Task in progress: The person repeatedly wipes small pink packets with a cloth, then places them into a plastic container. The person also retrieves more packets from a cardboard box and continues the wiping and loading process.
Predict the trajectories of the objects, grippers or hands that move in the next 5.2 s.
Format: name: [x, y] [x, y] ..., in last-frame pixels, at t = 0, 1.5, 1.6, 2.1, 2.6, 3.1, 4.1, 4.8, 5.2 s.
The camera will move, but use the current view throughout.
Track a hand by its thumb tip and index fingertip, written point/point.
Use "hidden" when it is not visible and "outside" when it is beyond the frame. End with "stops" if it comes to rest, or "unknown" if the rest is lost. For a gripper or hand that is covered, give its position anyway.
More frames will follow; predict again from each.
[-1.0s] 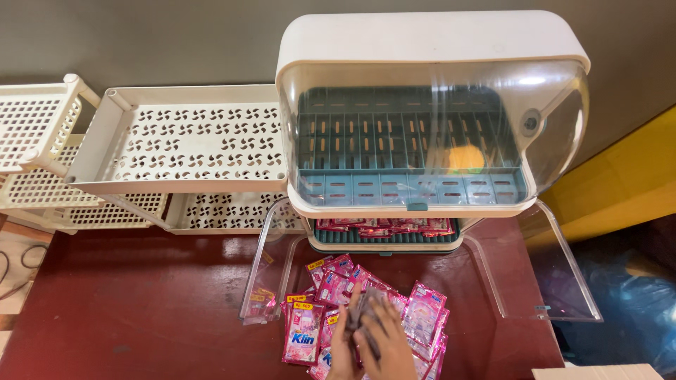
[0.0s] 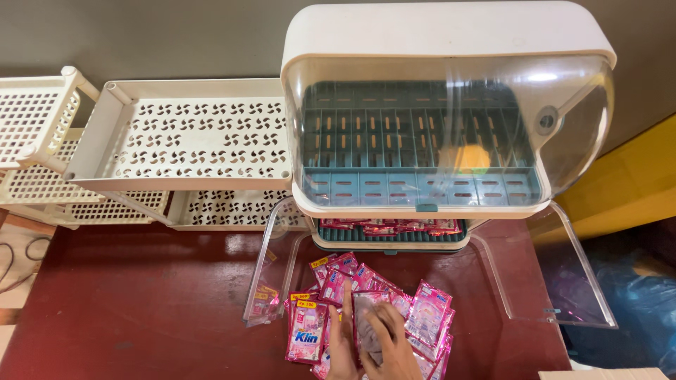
grey cloth: [369, 327] [355, 326] [358, 324] [359, 336] [360, 346] [419, 308] [409, 265] hidden hidden
pink detergent packet: [370, 321] [359, 321] [361, 323] [368, 317] [369, 318] [373, 328] [379, 257] hidden hidden
left hand: [330, 307]/[350, 282] [340, 310]/[337, 285] [342, 309]/[341, 284] [336, 305]/[347, 282] [338, 309]/[349, 285] [366, 319]/[352, 283] [351, 253]/[343, 242] [369, 250]/[370, 239] [360, 257]/[358, 238]
right hand: [363, 349]/[366, 312] [353, 355]/[344, 312] [353, 348]/[347, 310] [350, 348]/[351, 320] [353, 347]/[355, 322] [411, 308]/[423, 290] [397, 272]/[401, 258] [400, 243]/[400, 241] [402, 257]/[408, 248]

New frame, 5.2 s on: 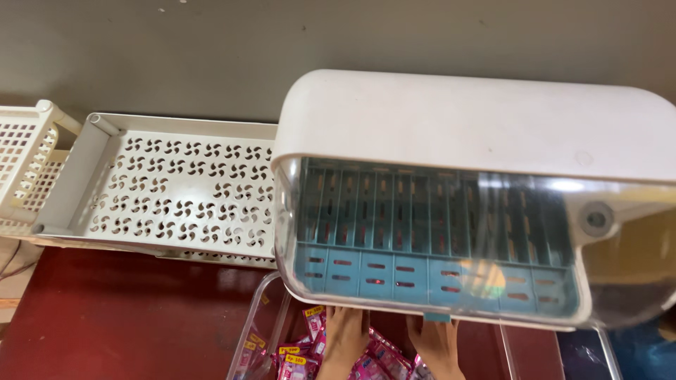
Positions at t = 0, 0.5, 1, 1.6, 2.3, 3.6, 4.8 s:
grey cloth: hidden [427, 378] outside outside outside outside outside
pink detergent packet: hidden hidden [403, 375] [403, 375] [417, 365] outside outside
left hand: [364, 317]/[362, 295] [378, 376]/[377, 345] outside outside outside/[392, 379] outside/[377, 353] outside/[373, 361]
right hand: [411, 317]/[418, 306] [412, 377]/[424, 351] outside outside outside outside outside

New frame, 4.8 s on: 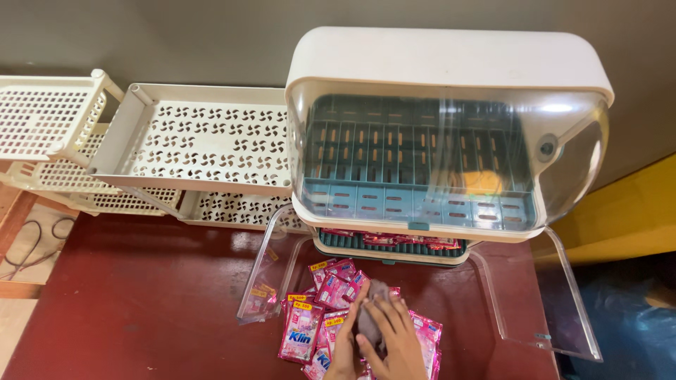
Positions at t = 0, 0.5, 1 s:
grey cloth: [372, 315] [380, 303] [390, 300]
pink detergent packet: [367, 317] [374, 314] [380, 320]
right hand: [359, 336]/[369, 301] [367, 324]/[374, 295] [374, 317]/[384, 290]

